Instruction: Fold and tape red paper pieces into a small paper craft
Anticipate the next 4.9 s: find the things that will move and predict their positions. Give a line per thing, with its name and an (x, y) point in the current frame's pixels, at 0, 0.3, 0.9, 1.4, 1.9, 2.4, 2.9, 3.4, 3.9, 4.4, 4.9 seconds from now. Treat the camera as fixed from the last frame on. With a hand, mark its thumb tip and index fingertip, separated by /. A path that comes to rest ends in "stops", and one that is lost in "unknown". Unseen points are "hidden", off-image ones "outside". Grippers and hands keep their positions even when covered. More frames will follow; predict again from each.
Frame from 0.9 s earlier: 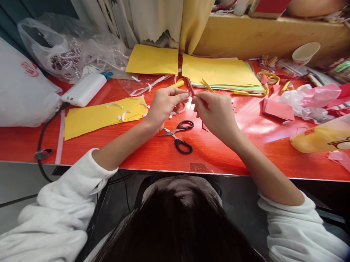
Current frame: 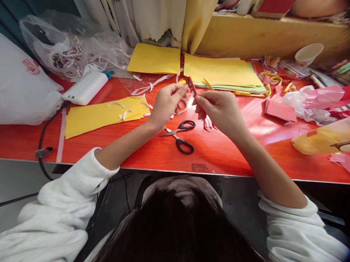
long rolled red paper stick: (196, 93) (196, 92) (202, 84) (206, 84) (209, 87) (206, 89) (207, 88) (206, 88) (205, 90) stops
left hand: (190, 85)/(189, 95) (196, 92)/(192, 100) (194, 81)/(195, 88) (195, 96)/(195, 87) (192, 98)/(203, 87) (195, 97)/(201, 89) (199, 89)/(202, 88) (201, 88)/(205, 88) (198, 88)/(201, 91) (198, 88)/(201, 88) (198, 89)/(201, 92)
right hand: (198, 98)/(197, 112) (195, 95)/(197, 112) (202, 88)/(200, 104) (211, 84)/(208, 109) (212, 87)/(209, 110) (209, 91)/(209, 111) (210, 90)/(206, 109) (208, 92)/(202, 108) (206, 93)/(202, 109) (206, 91)/(204, 109) (204, 94)/(203, 112)

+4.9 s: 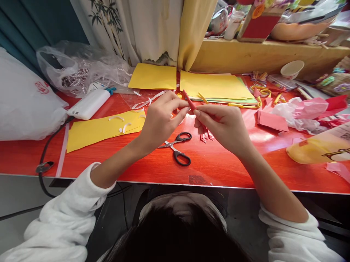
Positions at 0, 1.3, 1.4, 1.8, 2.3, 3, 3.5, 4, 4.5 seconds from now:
long rolled red paper stick: (194, 108) (196, 108) (196, 107) (194, 116) (195, 114) (197, 110) (194, 106) (190, 112) (189, 111)
left hand: (190, 108)/(193, 109) (181, 107)/(187, 89) (184, 109)/(191, 91) (189, 119)/(187, 114) (191, 117)/(184, 116) (189, 106)/(188, 109) (187, 104)/(187, 109) (188, 111)/(188, 111) (189, 110)/(184, 117)
right hand: (195, 112)/(196, 128) (199, 107)/(194, 118) (199, 107)/(197, 118) (196, 113)/(201, 124) (199, 109)/(209, 120) (201, 107)/(199, 119) (201, 104)/(201, 115) (194, 115)/(192, 120) (196, 114)/(189, 115)

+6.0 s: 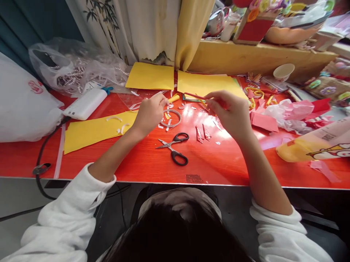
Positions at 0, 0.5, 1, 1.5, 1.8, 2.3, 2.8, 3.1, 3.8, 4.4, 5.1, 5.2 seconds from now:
long rolled red paper stick: (200, 98) (190, 110) (190, 114) (206, 109) (213, 108) (204, 116) (200, 115) (193, 119) (189, 120) (190, 122) (205, 117) (217, 110)
left hand: (168, 101)/(171, 105) (169, 106)/(177, 106) (155, 109)/(155, 115) (157, 108)/(163, 111) (163, 112)/(161, 118) (186, 105)/(188, 113) (196, 106)/(192, 111) (197, 111)/(189, 117) (194, 112)/(185, 119) (194, 112)/(185, 120) (189, 103)/(188, 114) (192, 114)/(188, 116)
right hand: (210, 103)/(205, 101) (196, 110)/(193, 109) (195, 109)/(194, 109) (210, 99)/(204, 100) (213, 98)/(207, 99) (200, 107)/(195, 116) (197, 116)/(198, 125) (190, 118)/(193, 130) (189, 119)/(189, 132) (187, 121)/(188, 132) (199, 113)/(199, 119) (211, 103)/(209, 107)

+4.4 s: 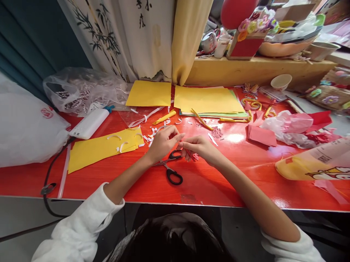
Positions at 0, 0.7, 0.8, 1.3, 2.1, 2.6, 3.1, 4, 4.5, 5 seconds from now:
long rolled red paper stick: (182, 143) (196, 139) (207, 133) (207, 135) (194, 139) (193, 139) (195, 134) (191, 136) stops
small folded red paper piece: (188, 156) (188, 156) (188, 156) (195, 149) (187, 135) (184, 136) (175, 130) (183, 132) stops
left hand: (185, 134)/(177, 141) (180, 126)/(181, 134) (184, 135)/(182, 135) (198, 154)/(193, 148) (186, 135)/(186, 133) (184, 129)/(190, 134) (172, 127)/(174, 124) (179, 125)/(181, 126) stops
right hand: (179, 143)/(180, 152) (190, 136)/(191, 140) (200, 126)/(199, 129) (199, 127)/(199, 130) (191, 138)/(192, 142) (191, 139)/(192, 144) (194, 133)/(193, 138) (191, 135)/(189, 140) stops

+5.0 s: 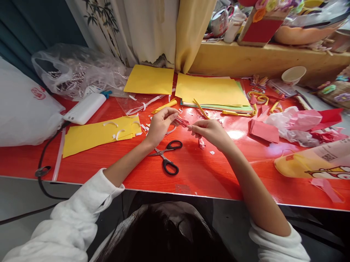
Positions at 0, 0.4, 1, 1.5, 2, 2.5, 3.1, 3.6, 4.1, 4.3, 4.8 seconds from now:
long rolled red paper stick: (190, 128) (194, 138) (206, 127) (208, 128) (204, 130) (201, 140) (200, 142) (199, 143) (195, 144) (195, 142) (189, 138)
small folded red paper piece: (182, 122) (182, 128) (200, 112) (201, 114) (196, 118) hidden hidden hidden hidden hidden hidden
small folded red paper piece: (201, 143) (201, 143) (201, 143) (196, 145) (192, 132) (188, 128) (186, 132) (185, 133) (186, 132) (185, 132) (184, 130)
left hand: (178, 114)/(179, 114) (184, 120)/(184, 121) (183, 114)/(192, 122) (195, 146)/(197, 143) (191, 128)/(191, 131) (187, 122)/(189, 125) (183, 127)/(183, 127) (184, 127)/(183, 129) (185, 126)/(182, 128) (184, 126)/(182, 127) (182, 124)/(180, 125)
right hand: (188, 126)/(187, 131) (184, 130)/(184, 136) (202, 115)/(197, 120) (203, 116)/(199, 116) (200, 121)/(195, 118) (192, 125)/(186, 127) (189, 126)/(184, 130) (187, 128)/(183, 132) (188, 128)/(182, 130) (188, 128)/(182, 130) (187, 135)/(180, 130)

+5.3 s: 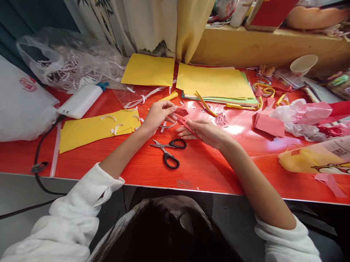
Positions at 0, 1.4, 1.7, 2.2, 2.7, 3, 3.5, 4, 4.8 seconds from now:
small folded red paper piece: (181, 112) (180, 121) (180, 122) (181, 123) (181, 123) (180, 117) stops
left hand: (180, 108)/(177, 110) (178, 115)/(178, 116) (179, 115)/(178, 117) (178, 116)/(179, 118) (180, 117)/(180, 118) (173, 101)/(175, 106) (178, 106)/(177, 114) (179, 108)/(178, 114) (178, 107)/(177, 108)
right hand: (187, 123)/(182, 127) (186, 130)/(180, 128) (185, 130)/(179, 128) (185, 125)/(182, 127) (186, 125)/(183, 128) (187, 123)/(184, 126) (185, 123)/(183, 127) stops

